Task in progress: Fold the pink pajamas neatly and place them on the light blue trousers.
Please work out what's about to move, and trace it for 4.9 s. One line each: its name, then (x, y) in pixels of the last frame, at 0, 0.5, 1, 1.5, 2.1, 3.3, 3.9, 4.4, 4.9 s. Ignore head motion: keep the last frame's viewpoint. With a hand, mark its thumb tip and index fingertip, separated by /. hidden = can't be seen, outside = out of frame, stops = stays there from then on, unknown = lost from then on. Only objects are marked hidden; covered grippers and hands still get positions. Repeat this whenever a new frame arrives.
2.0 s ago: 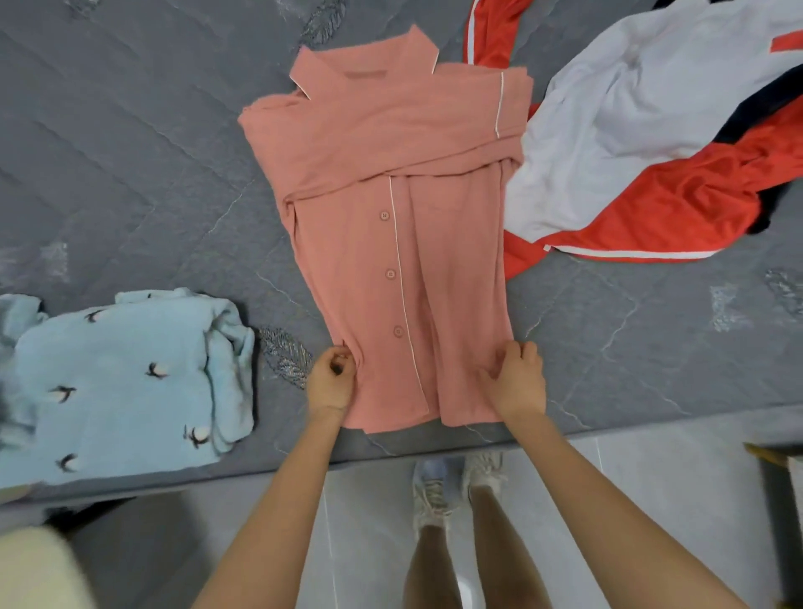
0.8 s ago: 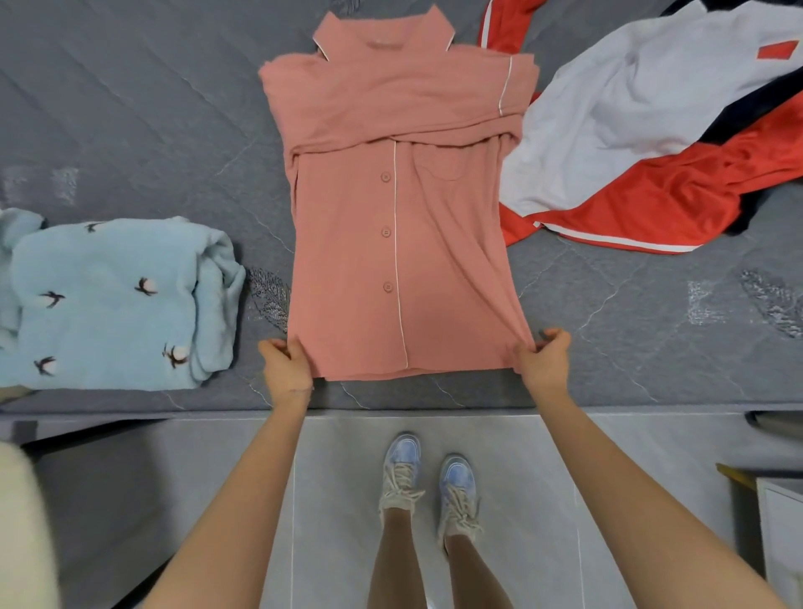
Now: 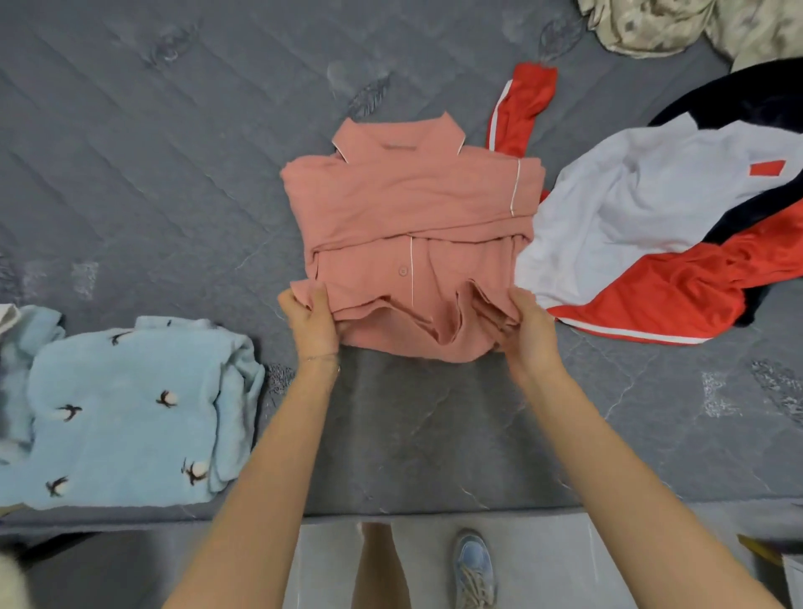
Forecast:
pink pajama top: (414, 241) (400, 196) (409, 193) (407, 198) (401, 191) (396, 238) (391, 239) (333, 215) (315, 227)
left hand: (319, 283)/(309, 293) (282, 157)/(275, 159) (336, 156)/(324, 134) (305, 208)/(277, 202) (268, 222)/(266, 249) (225, 251)/(229, 283) (388, 275)/(391, 255) (322, 195)/(350, 200) (253, 285)/(251, 276)
right hand: (506, 294)/(494, 285) (519, 154)/(515, 145) (476, 143)/(487, 128) (499, 179)/(534, 172) (515, 220)/(523, 206) (516, 258)/(513, 267) (491, 236)/(491, 239) (354, 194)/(350, 194) (309, 240)/(296, 228)

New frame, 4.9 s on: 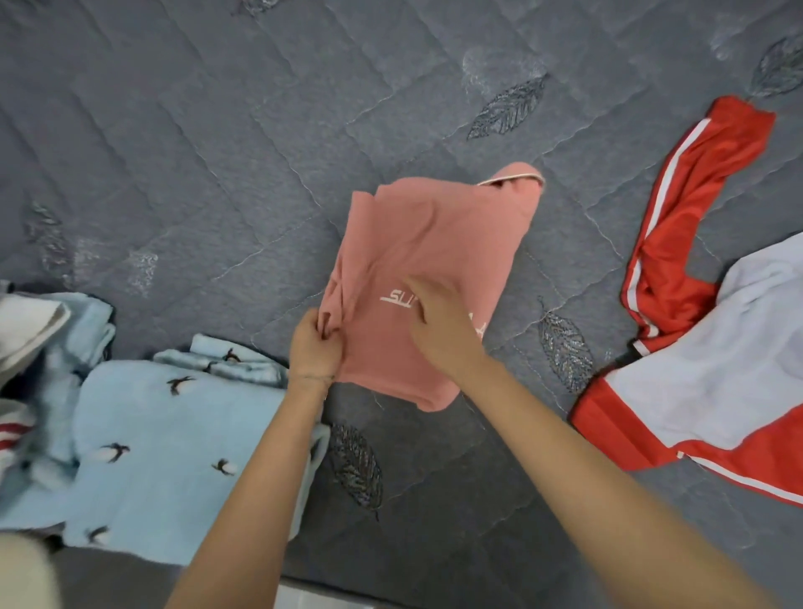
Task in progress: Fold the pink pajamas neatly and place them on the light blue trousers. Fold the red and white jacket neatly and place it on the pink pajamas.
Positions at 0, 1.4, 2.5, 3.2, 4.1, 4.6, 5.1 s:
pink pajama top: (424, 283) (426, 288) (459, 346) (456, 370) (210, 434) (241, 410) (183, 462)
left hand: (335, 333)/(337, 329) (369, 297)/(326, 279) (396, 382)/(341, 380) (378, 396)/(369, 384) outside (83, 425)/(70, 399) outside/(156, 471)
right hand: (418, 306)/(401, 280) (460, 282)/(518, 252) (543, 357)/(603, 350) (508, 380)/(511, 368) (194, 522)/(203, 539) (228, 478)/(264, 473) (283, 594)/(375, 528)

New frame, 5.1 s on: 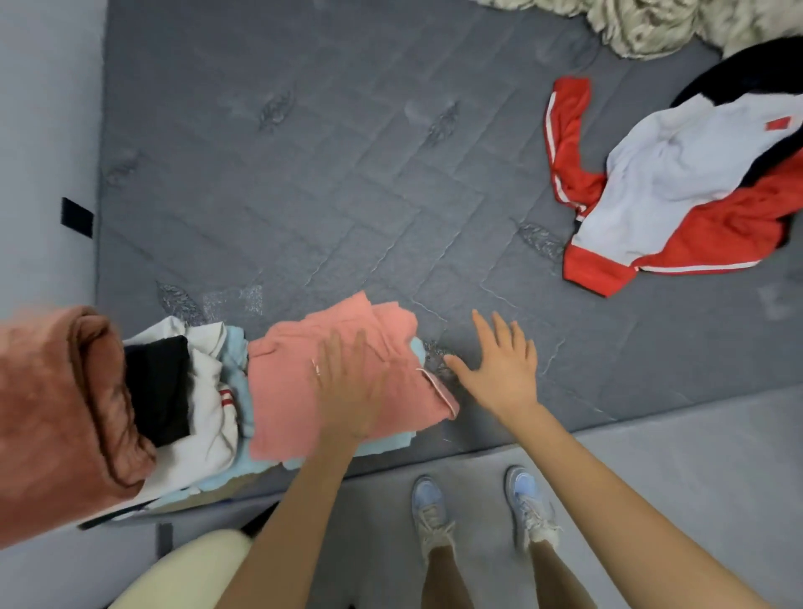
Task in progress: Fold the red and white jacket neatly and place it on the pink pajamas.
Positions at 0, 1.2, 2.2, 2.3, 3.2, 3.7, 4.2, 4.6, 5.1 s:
red and white jacket: (678, 182) (678, 182) (692, 178) (698, 177) outside (721, 164) (783, 196) outside outside
left hand: (386, 368)/(356, 329) (749, 237)/(697, 192) (613, 247)/(603, 240) (625, 237)/(614, 239) outside outside outside outside outside
right hand: (449, 353)/(478, 306) outside (659, 255)/(657, 256) (667, 245)/(666, 253) outside unknown

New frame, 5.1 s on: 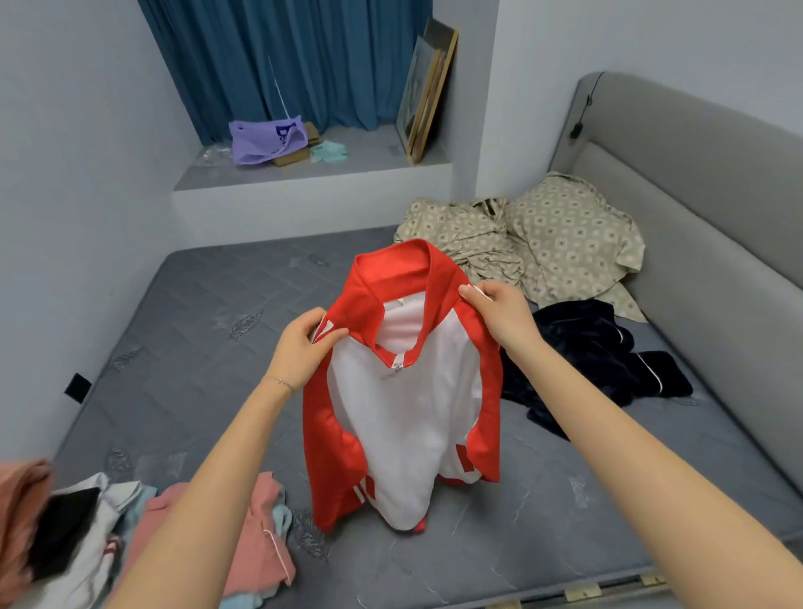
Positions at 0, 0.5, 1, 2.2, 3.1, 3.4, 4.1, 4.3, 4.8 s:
red and white jacket: (404, 389) (404, 372) (373, 368) (392, 419) (393, 420) (401, 435) (414, 416) (419, 412) (437, 399)
left hand: (347, 330)/(324, 343) (312, 305)/(313, 327) (281, 295)/(271, 319) (349, 353)/(343, 365) (367, 377)/(366, 363) (388, 405)/(392, 393) (464, 383)/(467, 383) (459, 393)/(454, 398) (467, 371)/(467, 375)
right hand: (460, 287)/(472, 309) (461, 274)/(472, 304) (454, 264)/(462, 300) (424, 343)/(426, 353) (422, 376)/(439, 363) (460, 397)/(477, 399) (458, 404)/(465, 400) (460, 395)/(466, 400) (466, 391)/(471, 395)

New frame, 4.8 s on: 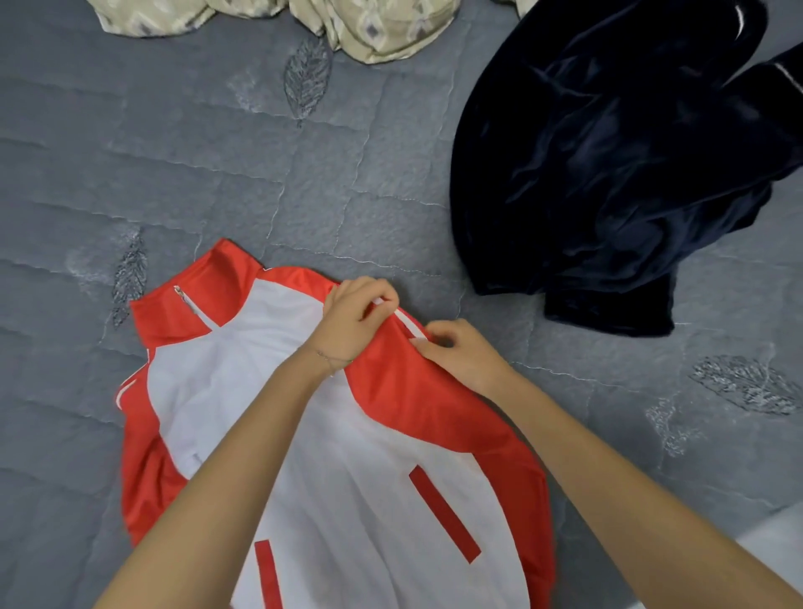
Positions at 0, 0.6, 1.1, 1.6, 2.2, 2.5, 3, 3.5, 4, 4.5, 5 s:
red and white jacket: (339, 446) (355, 424) (364, 420) (362, 429) (292, 482) (292, 475) (288, 480) (285, 486) (230, 525) (212, 526) (127, 572)
left hand: (395, 299)/(399, 304) (458, 252)/(465, 246) (457, 207)/(467, 210) (443, 248)/(452, 243) (351, 417)/(313, 375) (180, 429)/(161, 422) (121, 501)/(103, 492) (115, 506)/(136, 494) (117, 510)/(104, 516) (74, 567)/(83, 569) outside/(19, 595)
right hand: (409, 339)/(423, 358) (520, 249)/(536, 263) (575, 289)/(611, 296) (551, 269)/(599, 291) (319, 343)/(324, 323) (293, 394)/(290, 353) (262, 427)/(256, 382) (172, 501)/(164, 465) (89, 499)/(54, 483) (94, 450)/(98, 442) outside

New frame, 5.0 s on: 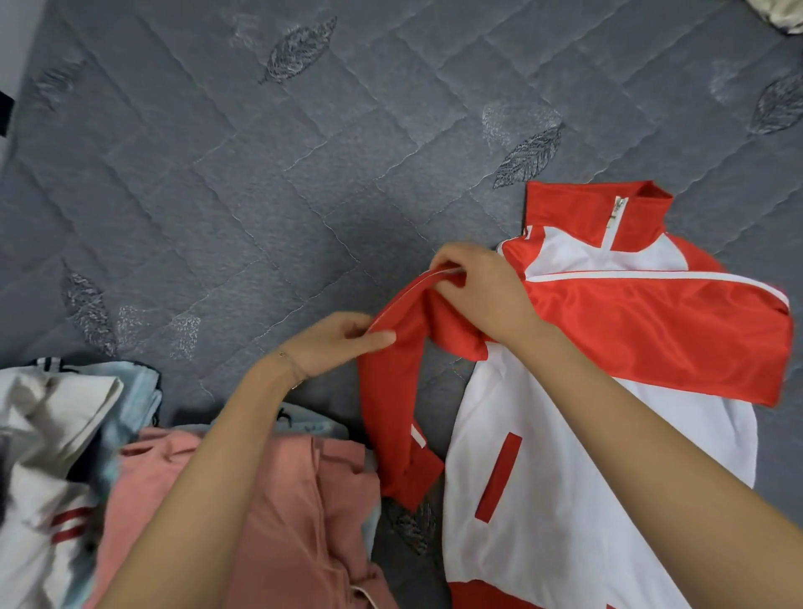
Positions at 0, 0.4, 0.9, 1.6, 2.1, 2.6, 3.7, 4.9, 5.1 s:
red and white jacket: (600, 402) (588, 405) (591, 423) (653, 427) (649, 407) (629, 402) (599, 420) (670, 496) (651, 431)
left hand: (399, 339)/(395, 346) (304, 340)/(295, 335) (269, 315)/(259, 327) (542, 299)/(536, 269) (561, 302)/(564, 278) (527, 341)/(533, 291) (466, 474)/(446, 472) (512, 508)/(513, 508) (496, 409)/(493, 415)
right hand: (439, 283)/(431, 277) (460, 269)/(457, 269) (419, 295)/(421, 258) (509, 376)/(550, 281) (782, 295)/(769, 300) (775, 344)/(787, 336) (682, 571)/(741, 543) (772, 577)/(783, 597) (793, 476)/(792, 484)

